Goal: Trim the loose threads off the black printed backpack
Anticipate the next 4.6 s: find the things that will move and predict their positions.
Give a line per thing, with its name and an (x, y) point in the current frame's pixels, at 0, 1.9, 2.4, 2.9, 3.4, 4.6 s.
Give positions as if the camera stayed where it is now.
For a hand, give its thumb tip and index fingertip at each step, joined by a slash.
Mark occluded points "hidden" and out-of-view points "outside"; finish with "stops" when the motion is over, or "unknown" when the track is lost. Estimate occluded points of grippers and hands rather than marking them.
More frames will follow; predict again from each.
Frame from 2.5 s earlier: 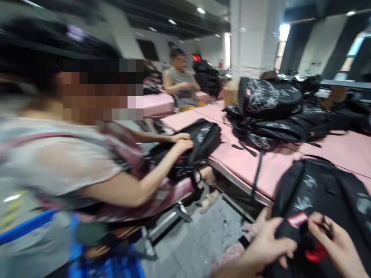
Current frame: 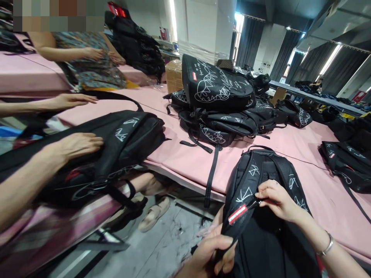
black backpack with white print: (268, 224) (264, 222) (259, 213) (261, 192) (257, 199) (259, 201)
thread snips with red ribbon: (259, 200) (264, 204) (348, 264) (302, 250) (265, 268) (269, 242)
left hand: (233, 244)/(239, 235) (228, 214)/(226, 204) unknown
right hand: (260, 204)/(257, 200) (263, 206)/(260, 205) (336, 251)/(332, 253) (284, 248)/(285, 232) (252, 267)/(254, 257) (272, 243)/(274, 250)

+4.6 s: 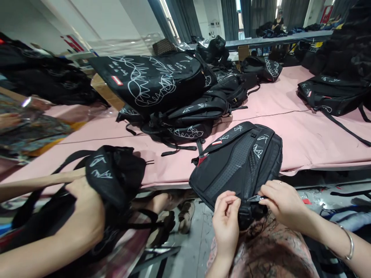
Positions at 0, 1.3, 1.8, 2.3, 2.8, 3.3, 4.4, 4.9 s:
black backpack with white print: (239, 171) (240, 169) (240, 171) (239, 171) (239, 171) (238, 174) (237, 177) (238, 180)
thread snips with red ribbon: (258, 198) (261, 172) (260, 189) (257, 191) (265, 187) (270, 189) (270, 194) (269, 211)
left hand: (237, 200)/(239, 202) (244, 198)/(244, 193) (242, 196)/(243, 191) (242, 196)/(243, 193) (241, 195)/(242, 191) (239, 197)/(239, 193) unknown
right hand: (260, 198)/(263, 202) (256, 176)/(255, 171) (260, 192)/(255, 187) (259, 193)/(253, 189) (258, 191)/(257, 182) (266, 183)/(268, 190) (262, 194)/(268, 201) (259, 210)/(255, 212)

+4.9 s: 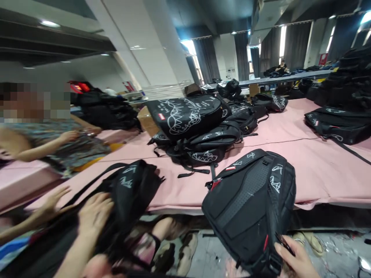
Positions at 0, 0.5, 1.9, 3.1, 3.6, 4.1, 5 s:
black backpack with white print: (252, 207) (254, 208) (253, 202) (248, 204) (245, 196) (263, 159) (253, 161)
thread snips with red ribbon: (287, 246) (278, 236) (253, 221) (305, 189) (295, 172) (280, 174) (278, 168)
right hand: (275, 244)/(271, 247) (276, 245)/(272, 232) (239, 226)/(248, 234) (297, 186)/(297, 188) (285, 169)/(285, 170) (276, 168)/(280, 151) (268, 168)/(266, 162)

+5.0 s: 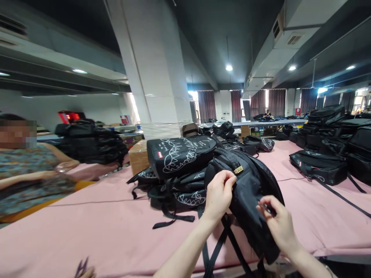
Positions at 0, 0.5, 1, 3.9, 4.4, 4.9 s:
black backpack with white print: (246, 202) (250, 201) (255, 203) (237, 230) (238, 224) (234, 223)
thread snips with red ribbon: (268, 208) (253, 182) (263, 196) (273, 225) (285, 214) (259, 237)
left hand: (233, 178)/(235, 184) (240, 176)/(240, 182) (237, 184)/(228, 177) (253, 199)/(249, 204) (244, 201)/(244, 208) (229, 197)/(228, 199)
right hand: (259, 209)/(258, 203) (258, 185)/(256, 184) (253, 202)/(259, 176) (277, 234)/(274, 223) (277, 212)/(273, 208) (242, 244)/(250, 245)

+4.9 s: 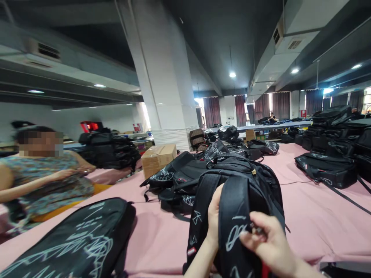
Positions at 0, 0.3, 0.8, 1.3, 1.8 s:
black backpack with white print: (237, 220) (244, 223) (250, 218) (244, 224) (243, 228)
thread snips with red ribbon: (258, 230) (296, 171) (296, 172) (278, 181) (274, 186)
left hand: (231, 195)/(231, 197) (239, 194)/(245, 192) (251, 173)/(259, 168) (249, 166)/(257, 168) (257, 181)/(257, 179)
right hand: (242, 235)/(249, 238) (285, 174)/(285, 176) (287, 172)/(287, 177) (275, 186)/(272, 180) (272, 191)/(275, 183)

